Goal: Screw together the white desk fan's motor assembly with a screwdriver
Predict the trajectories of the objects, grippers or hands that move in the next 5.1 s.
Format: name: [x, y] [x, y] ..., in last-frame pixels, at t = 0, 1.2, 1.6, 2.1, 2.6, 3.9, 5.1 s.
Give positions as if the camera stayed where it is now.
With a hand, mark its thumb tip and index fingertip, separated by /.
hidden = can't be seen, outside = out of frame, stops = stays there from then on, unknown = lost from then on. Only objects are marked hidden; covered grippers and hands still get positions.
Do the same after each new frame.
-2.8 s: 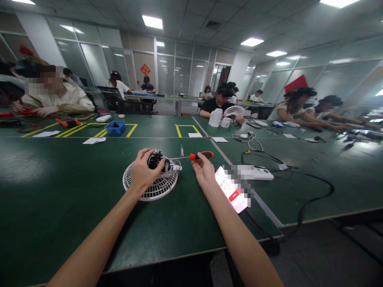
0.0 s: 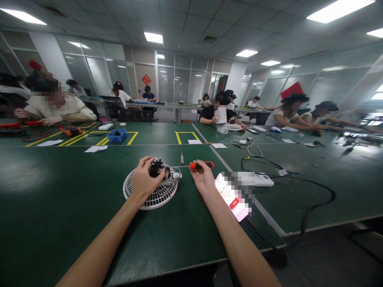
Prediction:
right hand: [195, 159]/[201, 162] [196, 162]/[198, 164] [200, 161]/[200, 164] [199, 161]/[201, 163] [199, 160]/[201, 164] [197, 169]/[201, 164] [190, 169]/[195, 160]

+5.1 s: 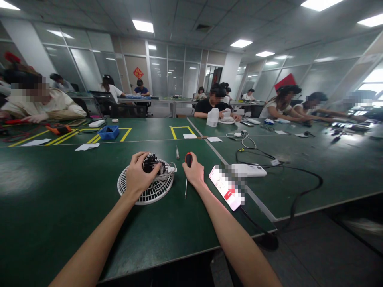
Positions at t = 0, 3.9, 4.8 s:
white fan grille with black motor assembly: [147, 179] [27, 200] [27, 200]
left hand: [158, 163]/[150, 154] [105, 170]/[106, 168] [172, 182]/[171, 172]

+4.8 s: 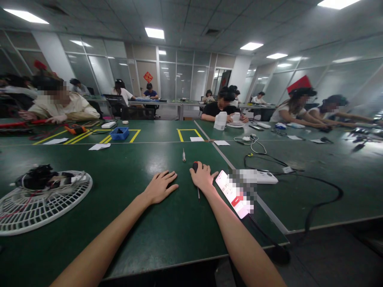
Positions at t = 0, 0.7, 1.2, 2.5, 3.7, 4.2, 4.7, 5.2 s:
white fan grille with black motor assembly: [43, 198] [43, 198] [53, 194] [159, 172] [162, 175] stops
red and black screwdriver: [196, 169] [196, 169] [196, 169] [196, 169] hidden [197, 170] [193, 164] [193, 159]
right hand: [193, 169]/[197, 164] [167, 186]/[168, 172] [166, 186]/[170, 173] [175, 172]/[169, 169] [191, 165]/[189, 156] [195, 176]/[197, 166] [194, 162]/[191, 154] [192, 159]/[199, 153]

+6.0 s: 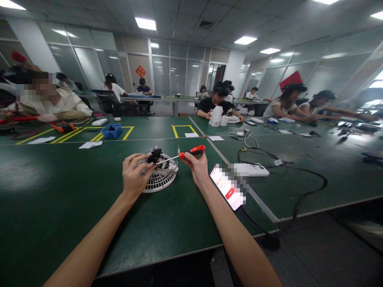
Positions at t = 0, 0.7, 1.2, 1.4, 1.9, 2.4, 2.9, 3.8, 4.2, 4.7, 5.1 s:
red and black screwdriver: [187, 154] [186, 155] [187, 157] [188, 157] [196, 159] [194, 159] stops
left hand: [152, 164]/[152, 166] [150, 163]/[152, 162] [151, 163]/[153, 161] [152, 163]/[154, 155] [154, 163]/[142, 149] [154, 162]/[145, 154] [154, 162]/[145, 154] [157, 160]/[145, 155] [159, 160]/[147, 152] [160, 161]/[146, 149] [159, 161]/[146, 148]
right hand: [184, 152]/[194, 151] [182, 154]/[191, 152] [187, 150]/[192, 154] [189, 150]/[194, 154] [199, 154]/[203, 156] [197, 155]/[201, 157] [198, 154]/[202, 157] [196, 151]/[202, 157] [196, 153]/[201, 157] [198, 158]/[201, 158] [200, 156]/[200, 160]

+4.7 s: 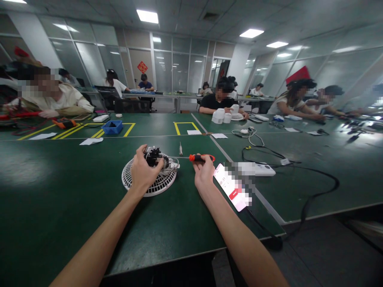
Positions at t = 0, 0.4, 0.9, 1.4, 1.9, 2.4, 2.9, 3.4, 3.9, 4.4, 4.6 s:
right hand: [201, 156]/[204, 156] [203, 153]/[203, 158] [197, 150]/[200, 156] [195, 150]/[199, 156] [194, 151]/[197, 157] [193, 152]/[196, 158] [194, 153]/[196, 157] [193, 153]/[197, 157] [193, 155]/[197, 156] [190, 151]/[196, 155] [190, 150]/[195, 158]

